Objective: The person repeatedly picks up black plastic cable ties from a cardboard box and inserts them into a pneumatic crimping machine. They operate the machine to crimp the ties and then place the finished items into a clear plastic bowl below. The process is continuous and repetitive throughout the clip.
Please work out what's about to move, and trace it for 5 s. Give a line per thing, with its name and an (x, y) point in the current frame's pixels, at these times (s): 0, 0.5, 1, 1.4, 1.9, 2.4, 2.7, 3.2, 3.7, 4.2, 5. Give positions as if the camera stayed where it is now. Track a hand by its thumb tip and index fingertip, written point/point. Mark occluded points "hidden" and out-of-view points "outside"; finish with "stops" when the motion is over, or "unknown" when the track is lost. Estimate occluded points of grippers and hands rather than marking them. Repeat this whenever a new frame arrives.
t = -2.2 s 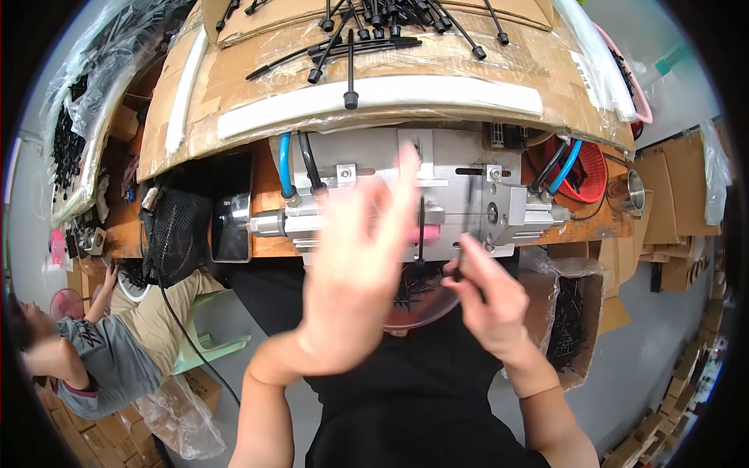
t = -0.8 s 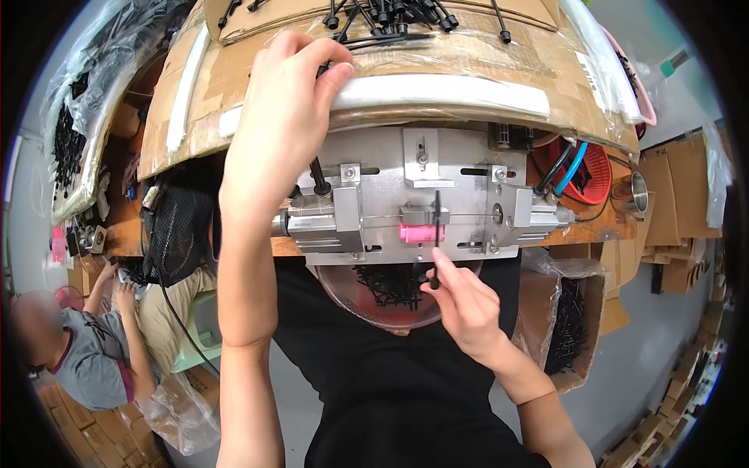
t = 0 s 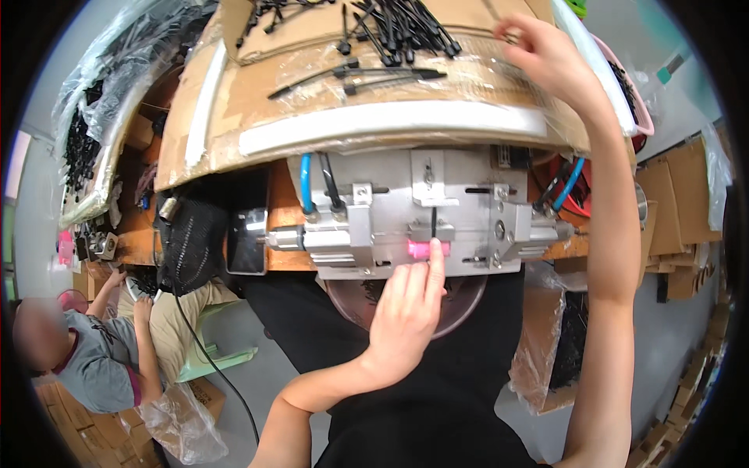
black cable tie: (434, 229) (426, 262) hidden hidden hidden hidden hidden hidden hidden hidden hidden
black cable tie: (497, 19) (442, 252) (432, 242) hidden hidden hidden hidden hidden hidden hidden hidden
black cable tie: (393, 81) (391, 80) (413, 158) (431, 234) hidden hidden hidden hidden hidden hidden hidden
black cable tie: hidden hidden hidden hidden hidden outside (406, 229) (423, 232) hidden hidden hidden
black cable tie: hidden hidden hidden hidden hidden outside (588, 86) (560, 164) (429, 247) hidden hidden
left hand: (434, 292)/(435, 241) (358, 110)/(363, 97) (387, 251)/(403, 192) (422, 293)/(430, 246) (408, 40)/(402, 23) outside (406, 297)/(411, 242) (421, 295)/(427, 243) (383, 300)/(378, 240) (366, 64)/(378, 43) (312, 89)/(315, 73)
right hand: (510, 42)/(509, 34) (436, 296)/(443, 256) (430, 300)/(444, 250) (466, 309)/(493, 260) (429, 34)/(426, 15) outside (650, 121)/(612, 91) (523, 259)/(543, 225) (424, 295)/(426, 251) (419, 48)/(403, 44) (445, 56)/(441, 53)

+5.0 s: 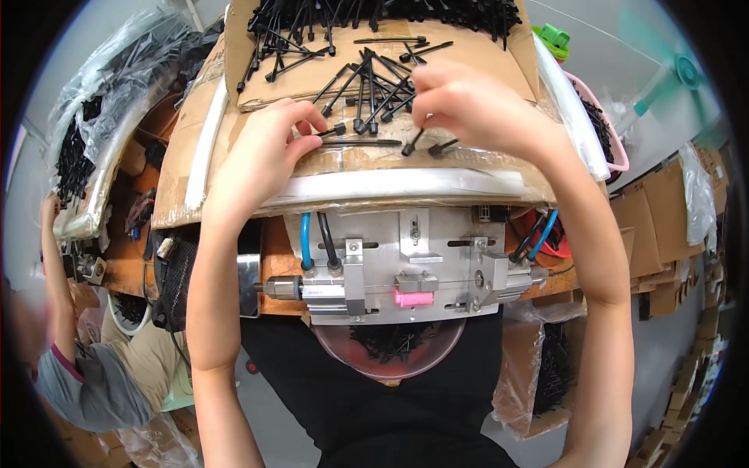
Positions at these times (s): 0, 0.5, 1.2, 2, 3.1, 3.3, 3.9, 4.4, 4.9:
black cable tie: (314, 137) (308, 143) (299, 156) (299, 156) (309, 166) (374, 268) (413, 281) hidden hidden
black cable tie: (357, 143) (362, 137) (412, 282) (413, 306) hidden hidden hidden hidden hidden
black cable tie: (453, 143) (453, 143) (519, 104) (418, 298) hidden hidden hidden hidden hidden
black cable tie: hidden hidden hidden hidden (501, 76) (569, 118) (475, 236) (416, 295) (421, 285)
black cable tie: hidden hidden (373, 105) (373, 105) (373, 105) (373, 105) (373, 105) (342, 117) (285, 180)
left hand: (311, 142)/(316, 127) (317, 150)/(318, 140) (403, 341)/(412, 295) (327, 158)/(324, 128) (338, 219)/(329, 206) (375, 327)/(382, 293) (398, 322)/(418, 277) (331, 156)/(348, 111) (300, 252)/(286, 171)
right hand: (438, 118)/(435, 115) (612, 94)/(612, 90) (523, 142)/(514, 115) (415, 338)/(422, 302) (486, 102)/(480, 84) (602, 131)/(555, 99) (492, 323)/(510, 299) (415, 335)/(417, 300) (419, 335)/(415, 297)

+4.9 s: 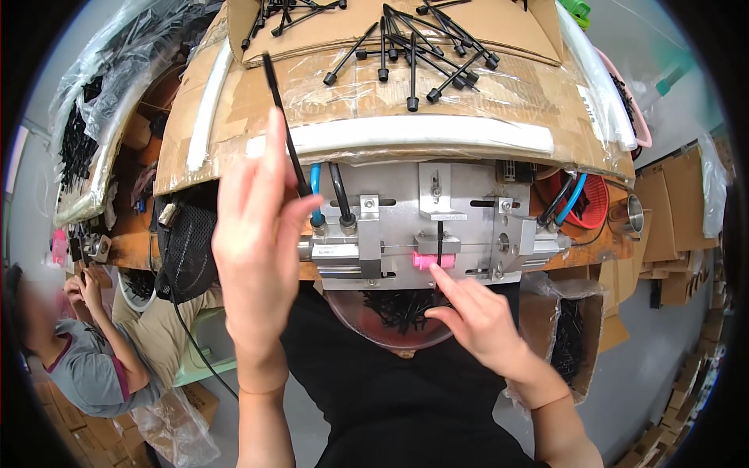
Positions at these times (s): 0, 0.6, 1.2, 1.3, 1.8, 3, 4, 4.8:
black cable tie: (284, 123) (437, 243) hidden hidden hidden hidden hidden hidden
black cable tie: (413, 73) (509, 43) (431, 257) (433, 253) hidden hidden hidden hidden
black cable tie: (350, 53) (350, 53) (321, 63) (333, 57) (437, 245) hidden hidden hidden
black cable tie: (383, 49) (383, 49) (383, 49) (383, 49) (383, 49) (436, 248) hidden hidden
black cable tie: hidden hidden hidden hidden hidden hidden (361, 85) (410, 244)
left hand: (305, 208)/(285, 113) (422, 306)/(437, 258) (307, 89)/(325, 57) (308, 100)/(325, 60) (426, 306)/(439, 260) (429, 307)/(438, 261) (327, 93)/(331, 76) (406, 303)/(418, 255)
right hand: (436, 304)/(433, 260) (500, 81)/(494, 53) (416, 310)/(431, 263) (422, 309)/(435, 260) (445, 75)/(443, 64) (482, 55)/(466, 38) (470, 225)/(469, 186) (608, 86)/(581, 66)

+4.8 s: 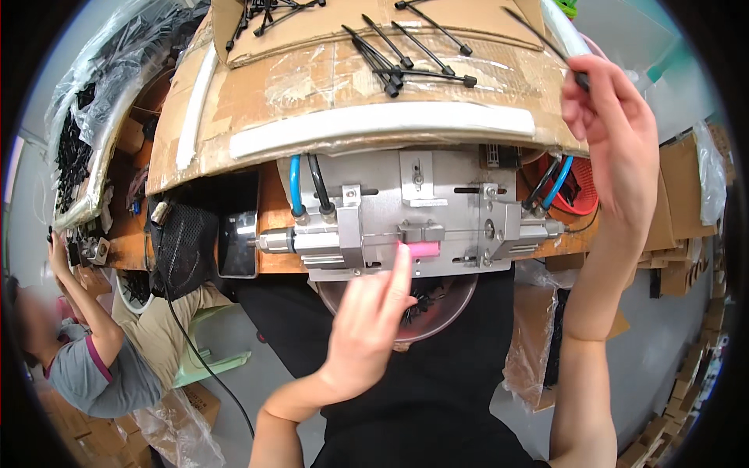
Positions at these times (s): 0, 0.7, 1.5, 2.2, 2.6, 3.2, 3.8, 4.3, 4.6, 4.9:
black cable tie: (398, 232) (369, 175) (490, 112) (489, 199) (444, 187) (328, 163) (425, 230) hidden hidden hidden
black cable tie: (421, 47) (421, 47) (516, 113) hidden hidden hidden hidden hidden hidden hidden
black cable tie: hidden hidden hidden hidden hidden outside (617, 131) (427, 248) (423, 241) hidden
black cable tie: (431, 75) (431, 75) (431, 75) (431, 75) (431, 75) (431, 75) (431, 75) (431, 75) (431, 75) (448, 87)
left hand: (396, 291)/(405, 242) (374, 227)/(378, 168) (460, 186)/(472, 91) (432, 253)/(457, 226) (453, 213)/(459, 198) (313, 190)/(321, 136) (420, 289)/(426, 245) (383, 292)/(380, 233) (373, 270)/(380, 209) (454, 90)/(452, 77)
right hand: (589, 69)/(562, 51) (456, 65)/(459, 56) (533, 121)/(525, 108) (595, 240)/(591, 233) (602, 171)/(597, 160) (501, 14)/(500, 2) (591, 184)/(599, 164) (425, 295)/(429, 251) (421, 295)/(421, 249) (510, 76)/(499, 61)

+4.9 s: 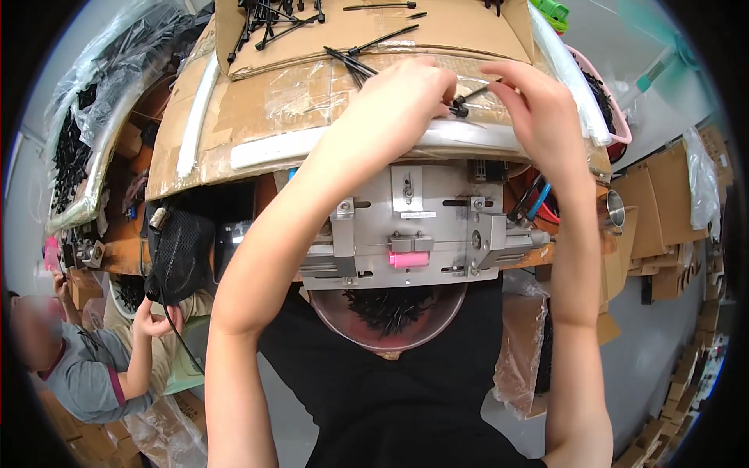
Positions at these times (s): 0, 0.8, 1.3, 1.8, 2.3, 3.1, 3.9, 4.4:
black cable tie: (435, 105) (409, 246) (409, 241) hidden hidden hidden hidden hidden
black cable tie: (477, 92) (547, 78) (472, 246) (416, 254) hidden hidden hidden hidden
black cable tie: (364, 69) (364, 69) (364, 69) (364, 69) (369, 73) (377, 80) (414, 241) (415, 259)
black cable tie: hidden (412, 62) (412, 62) (412, 62) (412, 62) (427, 64) (603, 136) (433, 264)
left hand: (440, 109)/(439, 95) (403, 307)/(413, 262) (397, 300)/(410, 246) (330, 226)/(332, 163) (343, 271)/(356, 240) (396, 87)/(387, 71) (414, 298)/(414, 254) (383, 168)/(380, 125)
right hand: (493, 94)/(483, 80) (554, 94)/(544, 65) (472, 277)/(483, 241) (418, 302)/(414, 260) (501, 406)/(498, 401) (445, 97)/(450, 90) (611, 193)/(608, 162) (429, 307)/(435, 266)

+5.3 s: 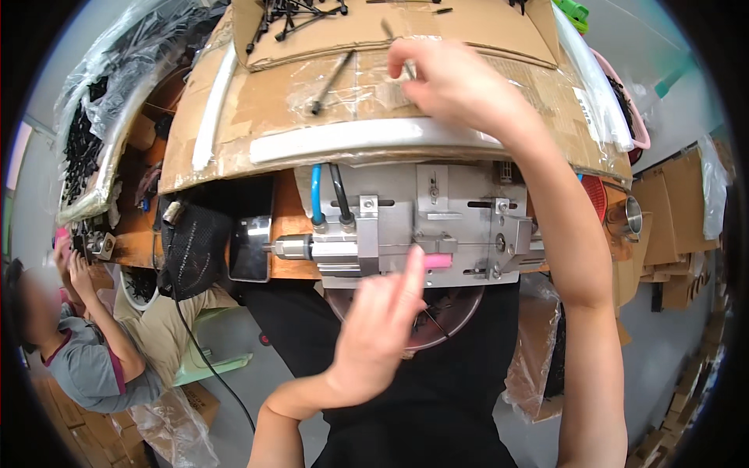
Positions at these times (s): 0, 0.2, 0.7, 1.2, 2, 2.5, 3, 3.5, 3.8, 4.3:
black cable tie: (332, 82) (332, 82) (332, 82) (367, 134) hidden hidden hidden hidden hidden hidden
black cable tie: (415, 228) (440, 242) (441, 270) hidden hidden hidden hidden hidden hidden hidden
black cable tie: (398, 49) (524, 48) (457, 265) (442, 258) hidden hidden hidden hidden hidden hidden
bunch of black cable ties: hidden hidden hidden hidden outside (332, 4) (400, 25) (425, 55) (415, 61) (424, 59)
black cable tie: hidden hidden hidden hidden hidden hidden hidden (399, 88) (392, 72) (364, 121)
black cable tie: hidden hidden hidden hidden hidden hidden hidden hidden (421, 48) (473, 1)
left hand: (405, 297)/(419, 243) (426, 303)/(441, 257) (353, 195)/(373, 150) (362, 225)/(373, 160) (413, 276)/(433, 209) outside (403, 43)/(387, 26) (324, 78)/(343, 64) (362, 61)/(373, 48) (323, 168)/(330, 143)
right hand: (407, 76)/(406, 59) (503, 84)/(495, 66) (446, 307)/(462, 267) (443, 306)/(464, 259) (515, 254)/(525, 216) outside (409, 46)/(427, 46) (509, 75)/(507, 69) (426, 63)/(426, 55) (482, 8)/outside

